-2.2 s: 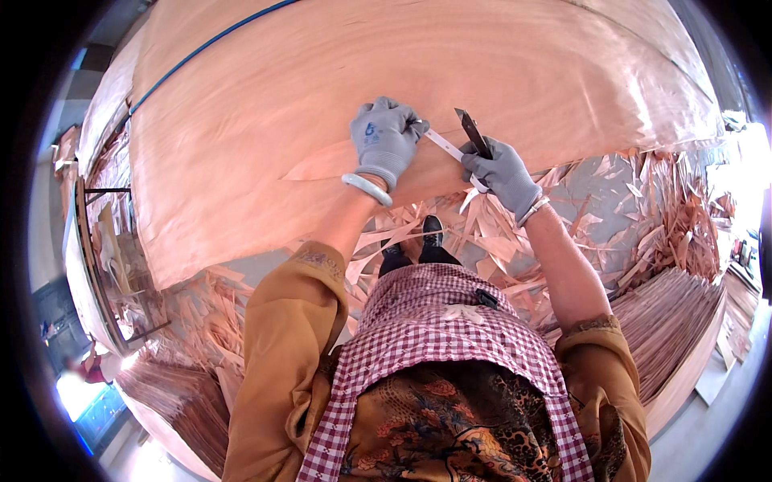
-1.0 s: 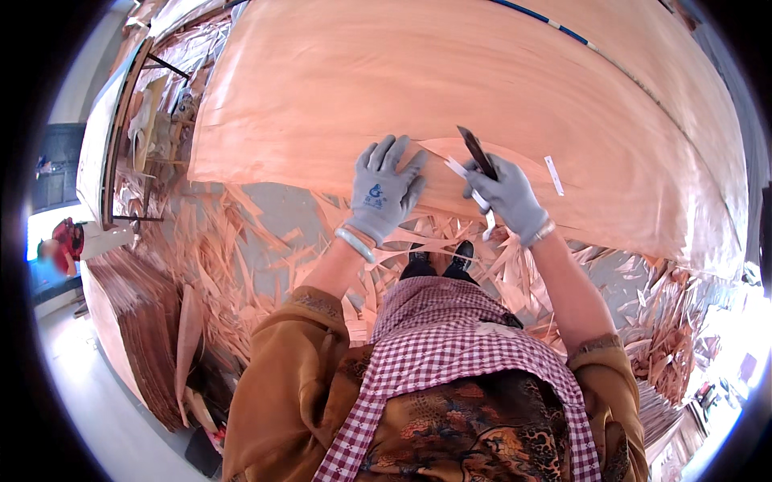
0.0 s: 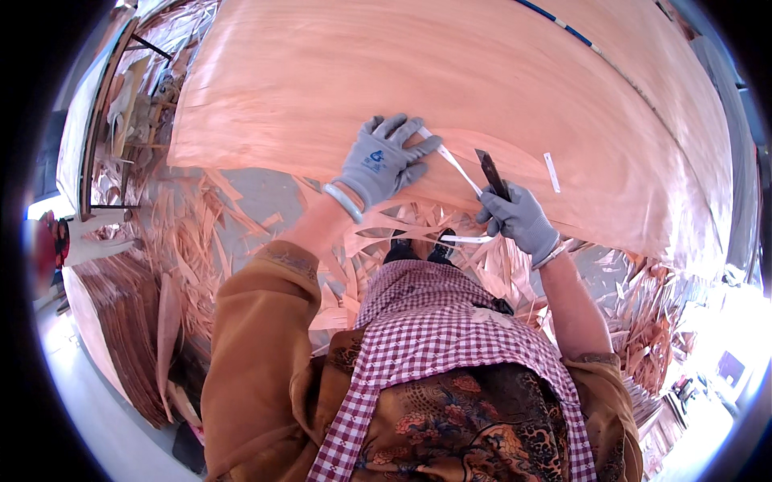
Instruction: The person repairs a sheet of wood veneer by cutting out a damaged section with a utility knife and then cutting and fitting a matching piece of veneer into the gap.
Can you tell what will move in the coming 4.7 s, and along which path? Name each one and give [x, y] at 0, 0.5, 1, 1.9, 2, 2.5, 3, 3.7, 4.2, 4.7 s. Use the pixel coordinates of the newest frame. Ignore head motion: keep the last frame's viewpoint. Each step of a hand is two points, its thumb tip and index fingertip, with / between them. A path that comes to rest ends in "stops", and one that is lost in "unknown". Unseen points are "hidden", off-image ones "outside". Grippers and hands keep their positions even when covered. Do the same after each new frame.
black utility knife: [493, 177] [460, 210] [528, 145] [526, 155] [527, 156] [532, 159] [516, 168] [529, 181] [538, 206] [529, 216]
long white tape strip: [470, 183] [448, 189] [506, 154] [509, 162] [511, 163] [516, 165] [509, 174] [512, 191] [523, 205] [515, 223]
left hand: [420, 164]/[435, 140] [421, 166]/[437, 141] [424, 165]/[441, 145] [474, 154]/[477, 129] [478, 158]/[480, 133] [477, 162]/[482, 131] [479, 160]/[491, 141] [486, 189]/[502, 168] stops
right hand: [484, 192]/[484, 199] [457, 221]/[467, 222] [516, 159]/[510, 159] [521, 170]/[515, 168] [521, 170]/[516, 168] [528, 179]/[529, 181] [515, 182]/[517, 190] [519, 199]/[518, 205] [532, 221]/[533, 227] [516, 233]/[512, 237]

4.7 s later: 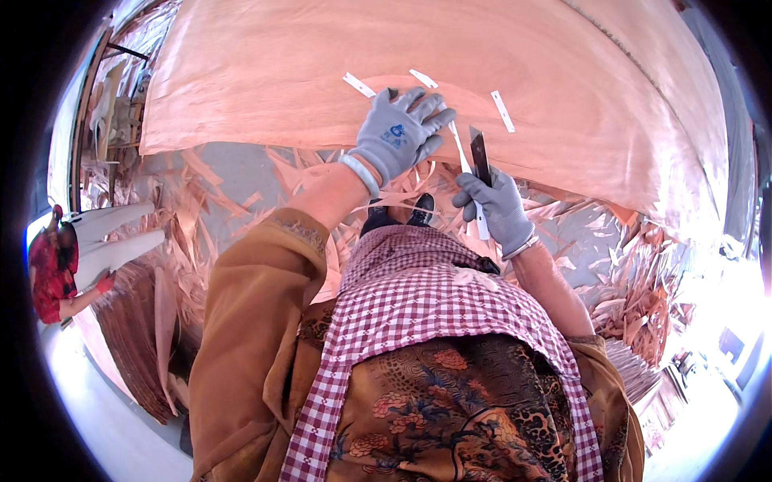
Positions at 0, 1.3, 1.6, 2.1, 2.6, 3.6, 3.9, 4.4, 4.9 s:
black utility knife: [480, 158] [473, 187] [472, 204] [490, 189] [502, 195] [480, 187] [471, 184] [476, 146] [326, 106]
long white tape strip: [466, 167] [443, 185] [439, 212] [463, 191] [477, 197] [450, 186] [444, 185] [418, 196] [320, 158]
short white tape piece: hidden hidden hidden [386, 157] [379, 148] [365, 130] stops
left hand: [437, 136]/[451, 112] [410, 148]/[416, 161] [375, 140]/[381, 154] [394, 160]/[395, 150] [366, 125]/[347, 124] [444, 186]/[448, 188] [437, 186]/[442, 182] [417, 194]/[418, 196] [319, 175]/[323, 166]
right hand: [465, 176]/[464, 183] [466, 208]/[459, 210] [460, 224]/[455, 232] [479, 212]/[466, 211] [492, 215]/[477, 210] [471, 210]/[461, 210] [463, 207]/[455, 207] [456, 180]/[445, 171] [313, 143]/[315, 143]

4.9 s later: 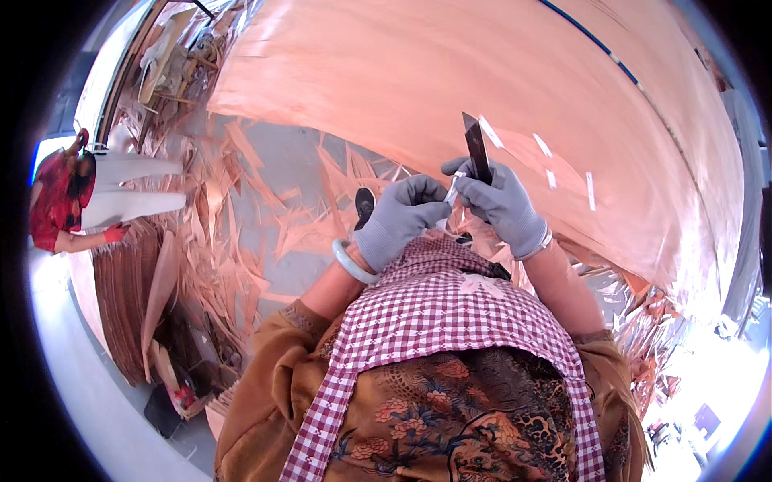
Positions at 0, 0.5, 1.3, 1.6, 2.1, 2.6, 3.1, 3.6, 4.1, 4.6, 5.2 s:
black utility knife: [476, 148] [337, 95] [357, 108] [342, 87] [244, 97] [278, 107] [312, 110] [391, 138] [462, 169] [433, 144] [511, 188]
long white tape strip: [452, 194] [277, 104] [252, 52] [237, 56] hidden hidden hidden hidden hidden hidden hidden
narrow veneer edge strip: hidden hidden hidden hidden hidden hidden [262, 114] [310, 125] [355, 146] [413, 151] [426, 164]
left hand: [445, 209]/[448, 201] [269, 117]/[276, 117] [246, 62]/[249, 59] [222, 61]/[215, 56] [235, 108]/[240, 109] [238, 108]/[243, 109] [260, 109]/[268, 113] [300, 138]/[317, 135] [333, 147]/[344, 147] [398, 165]/[417, 161] [434, 167]/[439, 167]
right hand: [458, 180]/[450, 178] [324, 116]/[327, 116] [345, 125]/[348, 127] [346, 106]/[347, 103] [254, 99]/[267, 95] [289, 115]/[300, 108] [320, 115]/[339, 112] [407, 149]/[423, 146] [474, 184]/[487, 180] [455, 157]/[467, 152] [530, 203]/[535, 197]

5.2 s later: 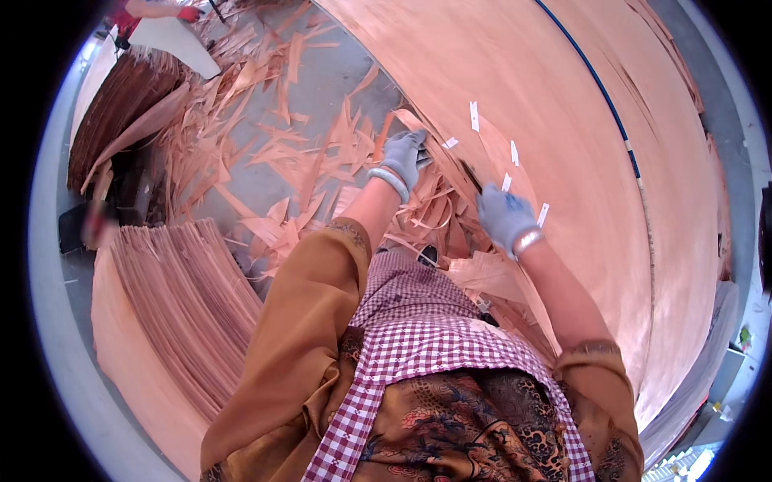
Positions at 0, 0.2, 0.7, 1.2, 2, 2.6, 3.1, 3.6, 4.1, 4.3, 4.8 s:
black utility knife: [473, 178] [493, 199] [500, 210] [534, 298] [534, 279] [563, 336] [568, 367] [573, 384] [602, 407] [584, 424] [582, 423]
large wood veneer sheet: [591, 181] [591, 181] [591, 181] [591, 181] [591, 181] [591, 181] [591, 181] [591, 181] [628, 304] [631, 312] [612, 298]
narrow veneer edge strip: [416, 124] [435, 134] [454, 177] [478, 226] [504, 288] [529, 294] [548, 338] [559, 366] [573, 394] [580, 401] [577, 403]
left hand: [421, 128]/[425, 133] [436, 133]/[444, 145] [441, 169]/[450, 182] [452, 245]/[457, 238] [518, 300]/[521, 304] [547, 313]/[542, 314] [553, 339]/[548, 339] [563, 366]/[559, 365] [575, 404]/[572, 402] [580, 408]/[579, 406] [578, 395]/[574, 392]
right hand: [482, 199]/[490, 201] [497, 214]/[507, 221] [503, 229]/[512, 233] [533, 317]/[540, 317] [541, 299]/[544, 293] [563, 347]/[564, 349] [570, 380]/[569, 379] [574, 396]/[574, 393] [595, 417]/[596, 408] [580, 428]/[591, 418] [582, 425]/[585, 421]

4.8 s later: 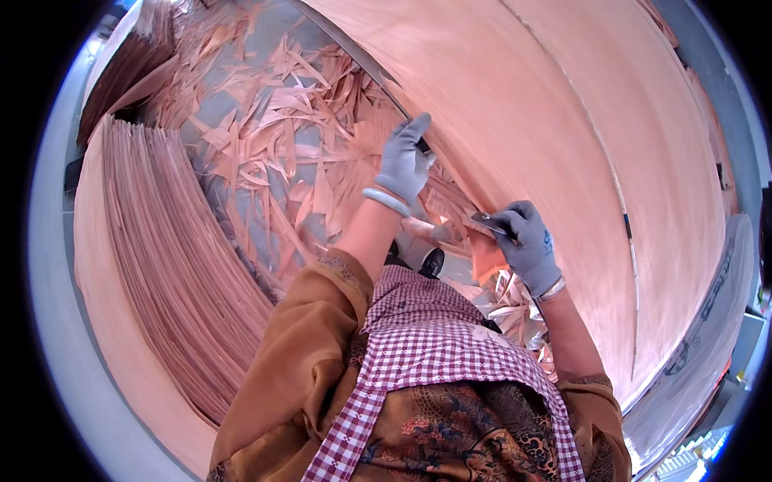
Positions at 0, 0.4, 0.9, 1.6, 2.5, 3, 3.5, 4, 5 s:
black utility knife: [493, 224] [462, 153] [423, 118] [490, 209] [527, 263] [561, 330] [570, 373] [578, 400] [577, 429]
large wood veneer sheet: [531, 108] [530, 99] [561, 150] stops
narrow veneer edge strip: [446, 154] [430, 148] [432, 154] [438, 171] [502, 262] [528, 293] [548, 329] [556, 356] hidden
left hand: [429, 125]/[422, 124] [422, 138]/[417, 140] [422, 135]/[419, 138] [415, 135]/[416, 139] [507, 258]/[502, 255] [543, 304]/[539, 295] [550, 338]/[548, 331] [553, 343]/[549, 331] [400, 346]/[386, 341]
right hand: [498, 233]/[499, 218] [469, 173]/[473, 180] [432, 134]/[446, 137] [491, 224]/[504, 227] [531, 285]/[533, 284] [560, 346]/[565, 342] [568, 388]/[571, 383] [576, 413]/[577, 410] [574, 428]/[575, 429]

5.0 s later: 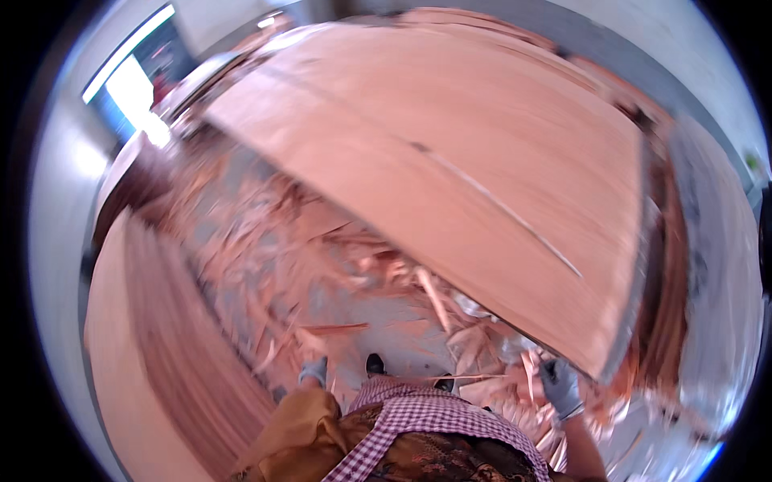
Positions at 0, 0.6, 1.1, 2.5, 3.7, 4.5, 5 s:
black utility knife: [549, 368] [399, 217] [431, 202] [375, 84] [276, 132] [218, 143] [180, 156]
large wood veneer sheet: [416, 151] [349, 148] [362, 134] [285, 83] [250, 76] [159, 99] [159, 99]
long blue and white pole: [374, 123] [374, 123] [374, 123] [322, 79] [256, 94] [305, 58] [305, 58]
left hand: [323, 359]/[314, 361] [258, 383]/[263, 383] [221, 267]/[226, 269] [264, 129]/[267, 124] [234, 165]/[239, 162] [142, 129]/[143, 121] [121, 180]/[120, 177]
right hand: [543, 369]/[547, 369] [397, 238]/[402, 207] [428, 212]/[430, 208] [377, 86]/[377, 83] [272, 134]/[277, 134] [216, 146]/[217, 145] [178, 161]/[178, 163]

